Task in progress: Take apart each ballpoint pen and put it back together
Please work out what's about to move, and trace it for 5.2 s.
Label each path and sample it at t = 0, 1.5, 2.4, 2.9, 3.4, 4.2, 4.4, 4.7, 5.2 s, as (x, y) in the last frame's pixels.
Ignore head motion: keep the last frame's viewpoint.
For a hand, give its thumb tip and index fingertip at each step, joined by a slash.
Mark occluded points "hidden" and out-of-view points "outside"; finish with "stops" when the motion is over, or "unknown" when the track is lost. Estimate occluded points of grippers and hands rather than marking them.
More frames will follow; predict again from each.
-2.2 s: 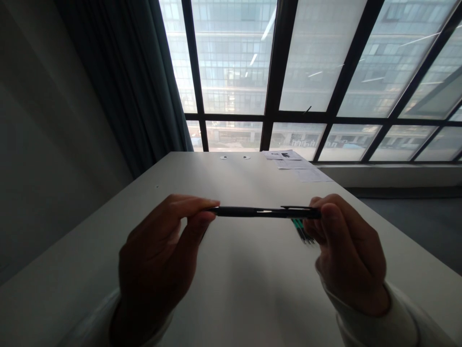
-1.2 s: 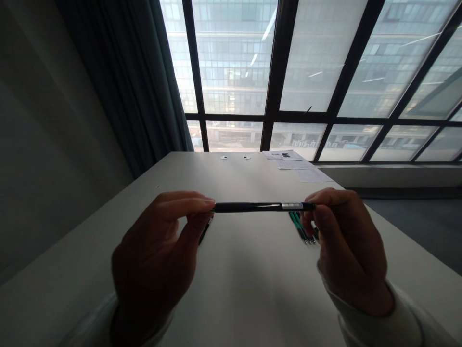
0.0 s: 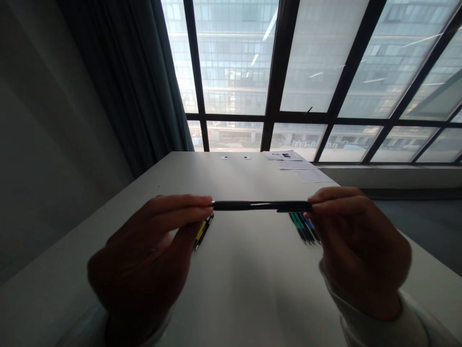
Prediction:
black pen barrel: (261, 205) (259, 232) (263, 234) (256, 238) (257, 239) (260, 233) (251, 233) stops
small metal pen tip cone: (212, 205) (274, 229) (275, 230) (270, 234) (270, 233) (271, 230) (274, 229) (270, 242) (267, 255)
left hand: (204, 210)/(209, 219) (257, 240)/(259, 232) (257, 243)/(271, 232) (259, 247)/(261, 239) (260, 246)/(259, 241) (260, 242)/(263, 233) (252, 237)/(252, 240) (254, 236)/(245, 245) (253, 235)/(244, 246)
right hand: (312, 213)/(317, 215) (277, 235)/(273, 241) (272, 239)/(271, 226) (269, 246)/(267, 245) (273, 246)/(265, 240) (274, 238)/(269, 232) (275, 236)/(272, 229) (268, 252)/(267, 254) (271, 256)/(265, 261)

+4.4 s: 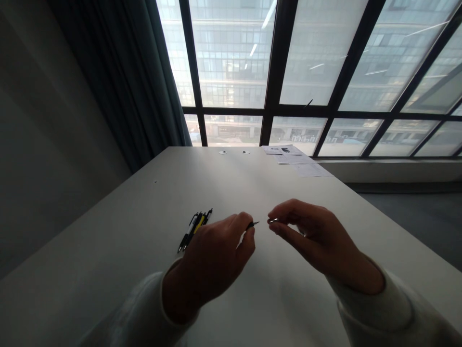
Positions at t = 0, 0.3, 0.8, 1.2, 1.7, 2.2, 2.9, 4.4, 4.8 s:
black pen barrel: (250, 226) (245, 226) (246, 226) (254, 228) (260, 231) (247, 236) (247, 235) (252, 244) (246, 240)
small metal pen tip cone: (272, 221) (269, 234) (265, 247) (265, 253) stops
small pen spring: hidden hidden hidden hidden hidden (280, 243) hidden (273, 264) (273, 264)
thin pen ink refill: (256, 223) (253, 223) (254, 222) (262, 226) (265, 229) (261, 224) (262, 225) (266, 231) (273, 216)
left hand: (251, 230)/(251, 232) (252, 228)/(244, 237) (252, 227)/(243, 238) (259, 234)/(252, 236) (261, 238)/(263, 230) (252, 232)/(250, 239) (252, 232)/(249, 239) (259, 238)/(257, 245) (254, 233)/(254, 238)
right hand: (273, 228)/(270, 222) (266, 244)/(266, 246) (270, 248)/(264, 252) (268, 230)/(262, 227) (272, 232)/(270, 233) (282, 242)/(286, 246) (274, 258)/(281, 267) (268, 240)/(263, 229) (295, 206)/(293, 205)

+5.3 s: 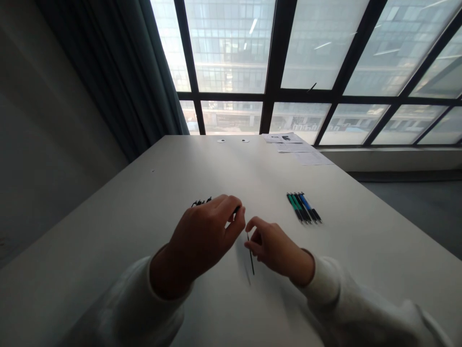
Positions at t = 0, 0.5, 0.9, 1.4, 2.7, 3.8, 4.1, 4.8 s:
black pen barrel: (235, 211) (232, 212) (231, 209) (216, 249) (227, 271) (229, 262) stops
left hand: (241, 211)/(238, 216) (238, 210)/(236, 216) (240, 208)/(242, 211) (227, 231)/(227, 226) (238, 247)/(232, 252) (204, 251)/(191, 250) (201, 253)/(188, 251) (202, 254)/(190, 253)
right hand: (247, 244)/(246, 232) (249, 252)/(252, 250) (252, 269)/(255, 275) (249, 275)/(256, 287) (250, 298)/(259, 308) (297, 262)/(316, 258) (300, 254)/(317, 254) (296, 252)/(315, 254)

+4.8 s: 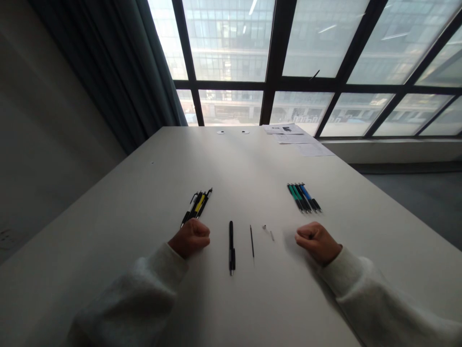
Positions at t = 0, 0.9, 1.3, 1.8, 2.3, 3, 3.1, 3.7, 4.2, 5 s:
black pen barrel: (232, 248) (232, 248) (232, 248) (232, 248) (232, 248) (232, 248) (232, 248) (220, 226) (237, 247) (245, 244)
thin pen ink refill: (252, 241) (252, 241) (252, 241) (252, 241) (252, 241) (252, 241) (252, 241) (246, 243) (262, 193) (261, 202)
left hand: (206, 241)/(194, 239) (206, 240)/(194, 239) (207, 239)/(195, 238) (207, 238)/(194, 237) (209, 236)/(195, 236) (238, 241)/(219, 246) (240, 244)/(224, 248) (221, 221)/(224, 230) (235, 250)/(241, 248) (243, 250)/(249, 250)
right hand: (296, 237)/(315, 239) (296, 240)/(313, 241) (294, 240)/(312, 242) (294, 240)/(311, 242) (294, 239)/(311, 242) (266, 267)/(273, 268) (259, 262)/(264, 260) (255, 254)/(255, 255) (259, 214)/(262, 215) (255, 223)/(257, 222)

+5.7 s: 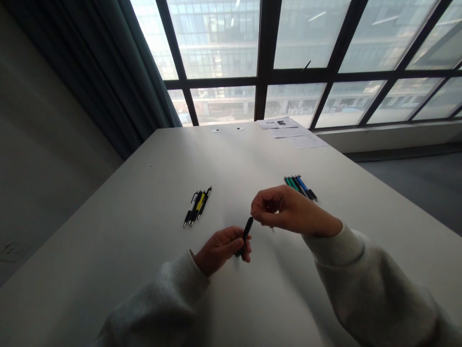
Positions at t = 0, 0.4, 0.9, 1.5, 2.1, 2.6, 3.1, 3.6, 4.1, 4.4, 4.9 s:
small metal pen tip cone: (264, 220) (264, 220) (264, 220) (264, 220) hidden hidden hidden (265, 223) (249, 215) (249, 219) (254, 221)
small pen spring: (273, 229) (273, 230) (273, 231) (270, 233) (260, 226) (247, 218) (244, 223) hidden hidden hidden hidden
thin pen ink refill: (253, 215) (250, 216) (248, 217) (246, 219) (244, 223) hidden hidden hidden hidden hidden hidden
right hand: (255, 219)/(257, 220) (257, 219)/(257, 222) (272, 229)/(276, 226) (277, 238)/(274, 231) (260, 231)/(261, 229) (252, 222)/(251, 216) (253, 233)/(246, 224) (269, 230)/(262, 224) (255, 221)/(247, 216) (254, 222)/(247, 219) (263, 225)/(250, 224)

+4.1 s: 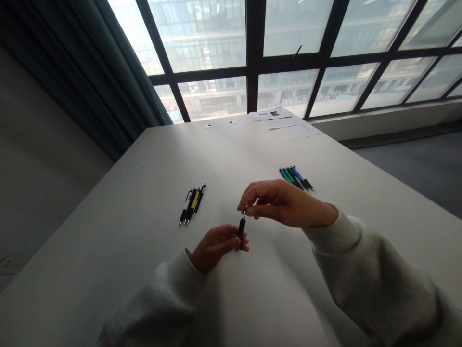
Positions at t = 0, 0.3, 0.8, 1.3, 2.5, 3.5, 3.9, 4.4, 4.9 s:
black pen barrel: (240, 232) (241, 231) (243, 230) (244, 231) (244, 232) (245, 231) (242, 232) (242, 229) (238, 217)
small metal pen tip cone: (245, 209) (245, 213) (250, 215) (254, 215) hidden hidden hidden (252, 215) hidden
left hand: (240, 239)/(244, 236) (239, 239)/(244, 235) (240, 238)/(246, 235) (241, 238)/(245, 236) (242, 239)/(246, 238) (243, 237)/(246, 236) (242, 236)/(245, 235) (242, 236)/(243, 234) (236, 225)/(235, 220)
right hand: (250, 215)/(241, 211) (249, 216)/(242, 214) (259, 218)/(245, 219) (263, 217)/(250, 219) (254, 223)/(254, 222) (247, 221)/(265, 219) (246, 223)/(261, 216) (249, 225)/(259, 218) (247, 212)/(261, 213)

